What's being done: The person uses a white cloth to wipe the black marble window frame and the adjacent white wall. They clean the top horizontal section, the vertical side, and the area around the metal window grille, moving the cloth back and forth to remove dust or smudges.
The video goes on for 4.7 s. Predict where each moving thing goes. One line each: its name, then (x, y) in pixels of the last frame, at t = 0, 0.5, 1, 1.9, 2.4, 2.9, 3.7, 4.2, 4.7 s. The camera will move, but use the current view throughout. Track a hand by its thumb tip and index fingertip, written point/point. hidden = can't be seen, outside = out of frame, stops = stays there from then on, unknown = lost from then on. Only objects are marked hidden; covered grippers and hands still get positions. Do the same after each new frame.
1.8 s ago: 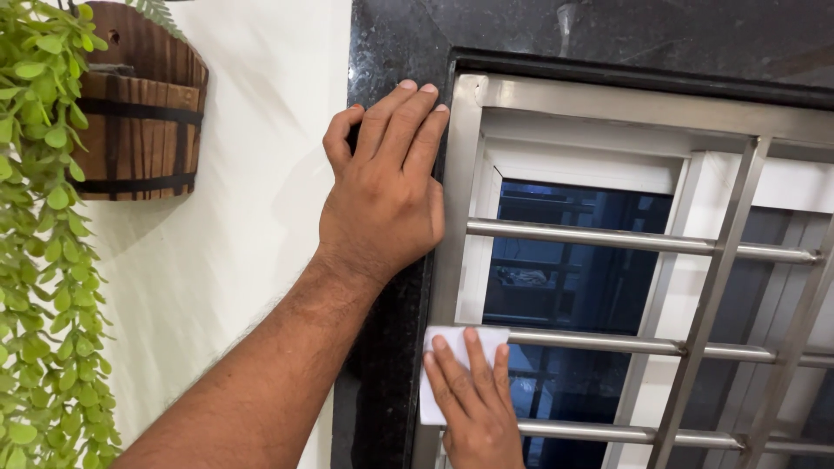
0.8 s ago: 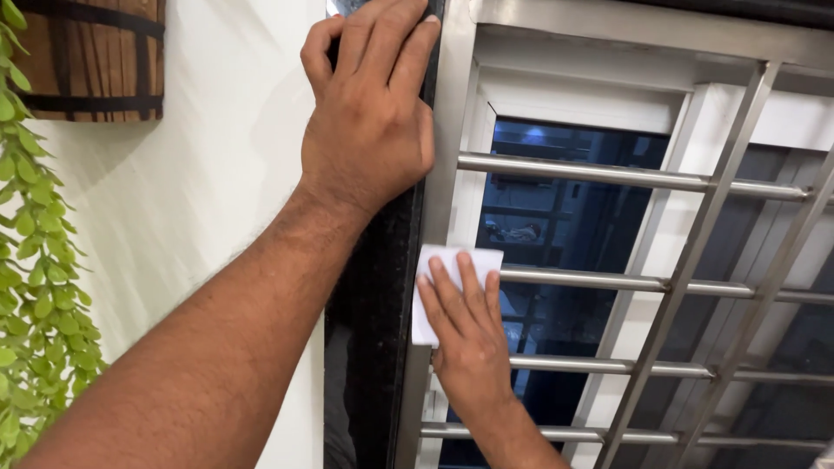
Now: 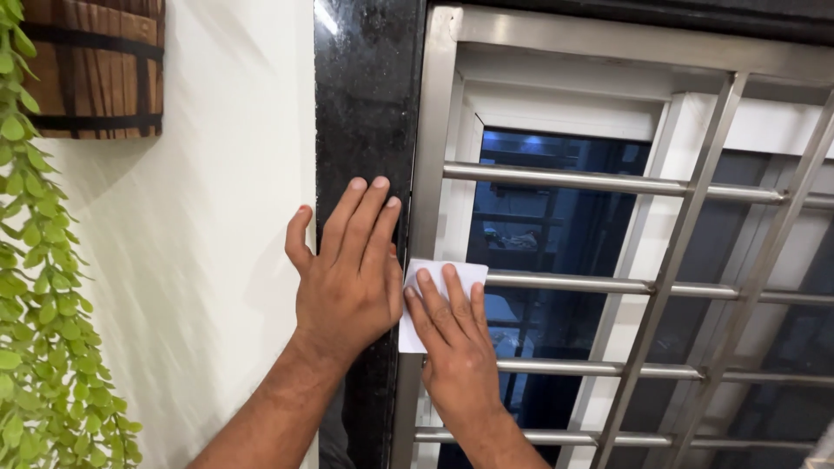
white folded cloth: (442, 307) (441, 325) (443, 342) (438, 365) (434, 379) (436, 382) (435, 388) (431, 402) (430, 390)
right hand: (439, 333)/(408, 287) (437, 350)/(407, 307) (440, 366)/(406, 330) (434, 392)/(405, 354) (432, 405)/(402, 369) (435, 403)/(405, 374) (424, 412)/(405, 383) (421, 427)/(398, 395) (415, 420)/(396, 387)

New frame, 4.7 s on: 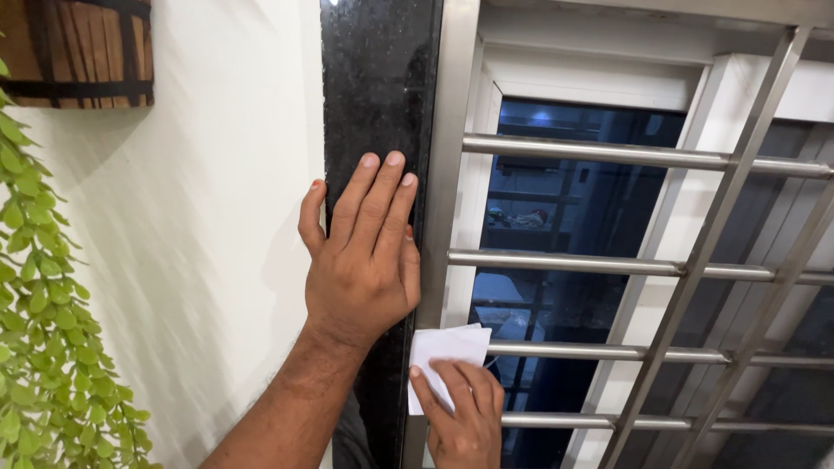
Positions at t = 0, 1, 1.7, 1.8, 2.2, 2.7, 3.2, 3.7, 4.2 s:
white folded cloth: (447, 369) (444, 364) (392, 272) (389, 294) (382, 288) (385, 285) (391, 331) (395, 315) (408, 294)
left hand: (399, 227)/(407, 179) (392, 295)/(395, 253) (383, 277)/(381, 239) (386, 286)/(388, 256) (380, 294)/(391, 259) (394, 312)/(382, 270) (406, 361)/(384, 323) (406, 358)/(387, 310) (412, 342)/(395, 292)
right hand: (433, 398)/(414, 366) (452, 388)/(432, 358) (397, 336)/(378, 292) (392, 350)/(379, 316) (395, 284)/(412, 254) (407, 296)/(424, 262) (421, 361)/(427, 318) (425, 361)/(431, 316) (429, 358)/(436, 308)

